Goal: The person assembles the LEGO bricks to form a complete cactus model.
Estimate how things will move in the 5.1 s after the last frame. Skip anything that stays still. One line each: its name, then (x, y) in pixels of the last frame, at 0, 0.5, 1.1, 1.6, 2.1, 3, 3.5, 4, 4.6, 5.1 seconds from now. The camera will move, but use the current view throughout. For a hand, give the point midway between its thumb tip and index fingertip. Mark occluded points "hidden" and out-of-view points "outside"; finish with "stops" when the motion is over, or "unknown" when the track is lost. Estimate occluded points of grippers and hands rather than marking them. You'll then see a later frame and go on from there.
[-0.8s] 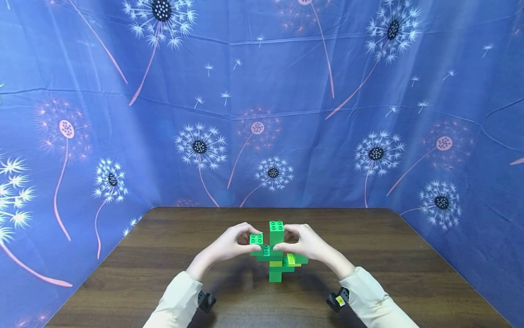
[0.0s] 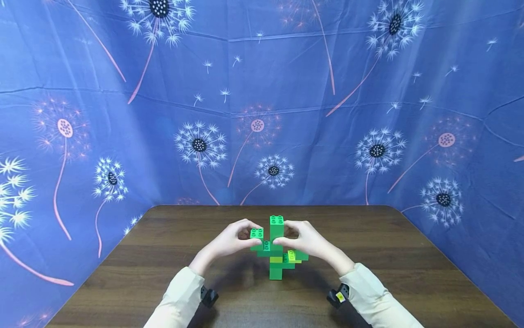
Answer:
left hand: (265, 239) (266, 232) (265, 228) (265, 227) (267, 232) (266, 235) (265, 238) (263, 242) (263, 246) (263, 247)
right hand: (282, 243) (288, 236) (298, 246) (301, 249) (300, 246) (299, 245) (299, 249) (298, 251) (298, 255) (299, 257)

